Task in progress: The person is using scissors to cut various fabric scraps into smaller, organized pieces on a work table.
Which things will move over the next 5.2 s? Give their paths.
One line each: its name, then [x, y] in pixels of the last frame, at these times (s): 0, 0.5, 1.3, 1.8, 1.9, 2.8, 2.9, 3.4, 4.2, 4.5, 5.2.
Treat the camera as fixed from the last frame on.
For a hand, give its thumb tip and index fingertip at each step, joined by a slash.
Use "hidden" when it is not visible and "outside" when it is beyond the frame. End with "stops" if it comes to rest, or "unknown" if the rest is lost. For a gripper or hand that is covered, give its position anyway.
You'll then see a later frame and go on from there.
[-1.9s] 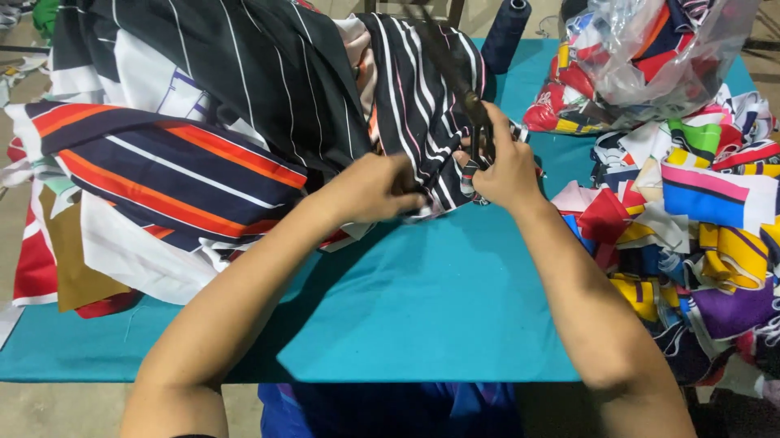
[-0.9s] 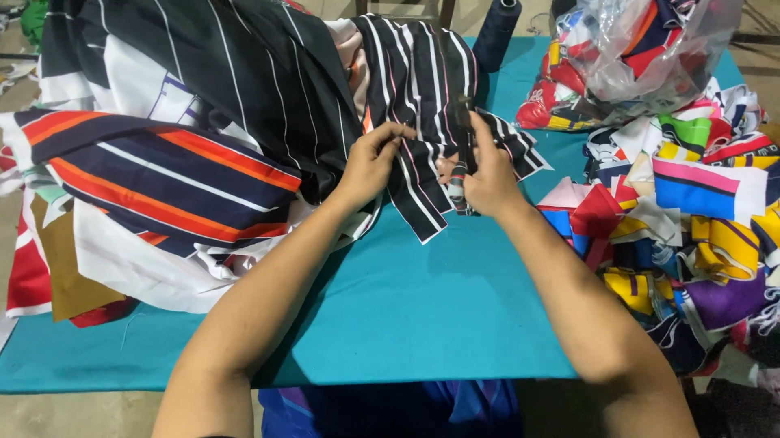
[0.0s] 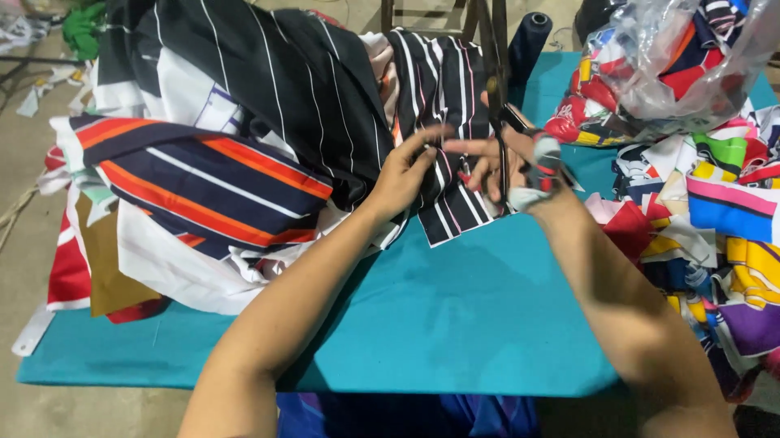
large black tailor's scissors: [497, 107] [479, 162] [521, 195] [514, 190] [511, 189] [443, 192] [441, 196] [445, 199] [452, 207] stops
black fabric with bold white and pink stripes: [444, 124] [447, 125] [449, 107] [450, 106] [451, 105] [456, 109] [451, 107] [456, 109] stops
left hand: [432, 151]/[444, 125] [427, 151]/[431, 129] [412, 140]/[394, 103] [409, 139]/[391, 99] [414, 142]/[396, 99] [416, 137]/[400, 97] [414, 122]/[402, 92] [414, 134]/[401, 95] [437, 165]/[428, 103] stops
right hand: [503, 133]/[479, 101] [525, 167]/[475, 195] [595, 207]/[511, 203] [558, 209]/[499, 206] [547, 211]/[495, 207] [453, 235]/[435, 210] [453, 241]/[434, 220] [468, 244]/[437, 240] [474, 265]/[433, 224] [471, 259]/[438, 228] [463, 263]/[440, 232]

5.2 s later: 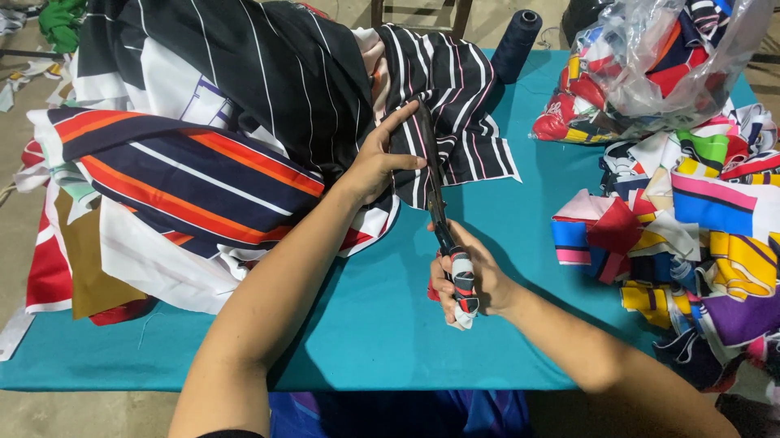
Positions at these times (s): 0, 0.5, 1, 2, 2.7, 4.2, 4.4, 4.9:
left hand: [422, 166]/[415, 103] [422, 169]/[415, 103] [422, 170]/[414, 103] [416, 151]/[406, 98] [419, 161]/[405, 99] [419, 171]/[405, 104] [421, 173]/[406, 104] [421, 152]/[409, 103]
right hand: [447, 261]/[425, 231] [447, 256]/[426, 227] [447, 256]/[426, 226] [445, 258]/[423, 224] [447, 249]/[424, 221] [450, 238]/[428, 220] stops

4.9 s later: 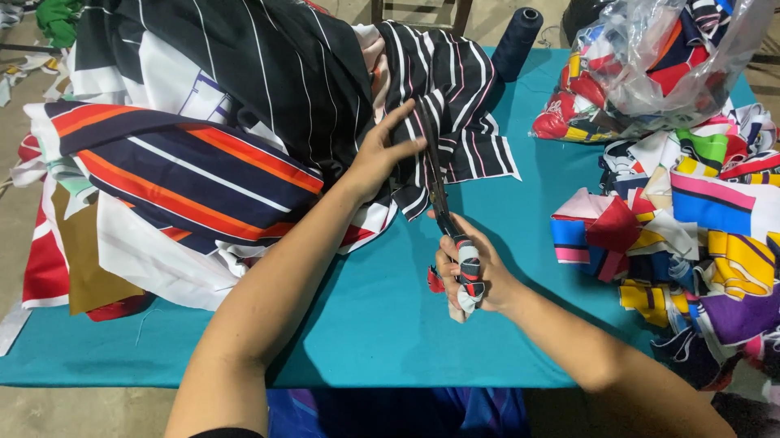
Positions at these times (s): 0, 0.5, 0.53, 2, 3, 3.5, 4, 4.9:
left hand: [421, 151]/[409, 102] [411, 152]/[397, 93] [411, 153]/[397, 92] [416, 164]/[406, 100] [417, 158]/[406, 97] stops

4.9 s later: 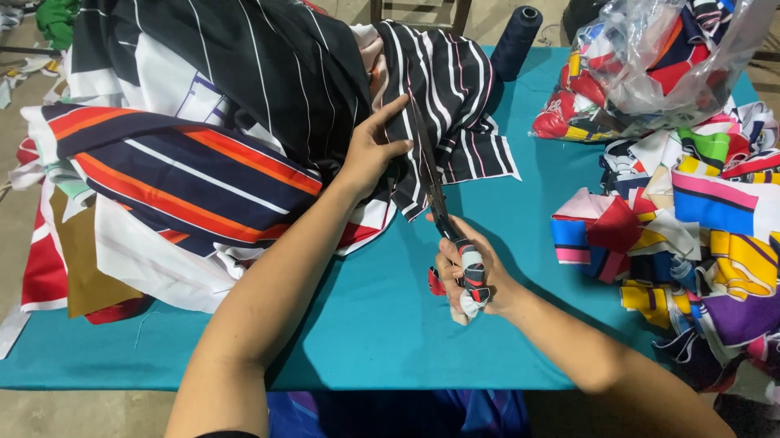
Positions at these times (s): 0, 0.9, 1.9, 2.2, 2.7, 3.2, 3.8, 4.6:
left hand: [413, 145]/[406, 93] [414, 141]/[399, 93] [418, 161]/[408, 95] [418, 170]/[407, 98] [411, 143]/[400, 93] [414, 157]/[402, 97] [411, 159]/[401, 97] [419, 168]/[409, 99]

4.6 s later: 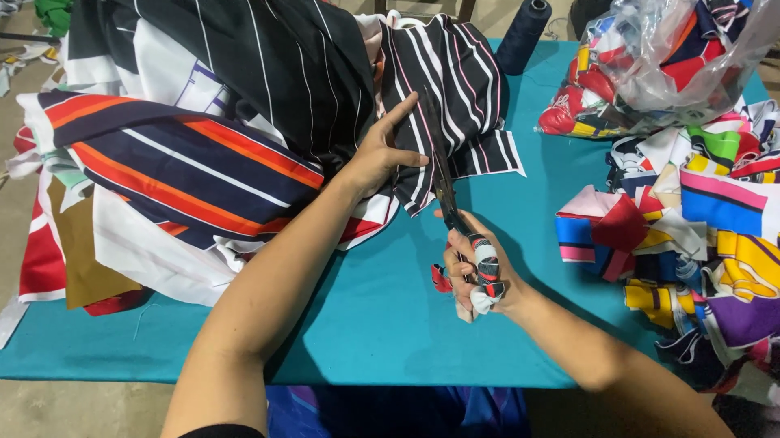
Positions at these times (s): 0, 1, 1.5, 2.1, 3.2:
large black tailor's scissors: [445, 196] [512, 217] [539, 126] [510, 120] [569, 98]
black fabric with bold white and pink stripes: [448, 103] [443, 107] [438, 108] [444, 124] [450, 125]
left hand: [423, 164]/[414, 93] [389, 108]/[402, 98] [418, 145]/[419, 106] [419, 146]/[425, 113] [423, 153]/[435, 128]
right hand: [451, 234]/[433, 216] [526, 278]/[514, 224] [519, 201]/[541, 143] [504, 176]/[524, 126] [541, 166]/[590, 120]

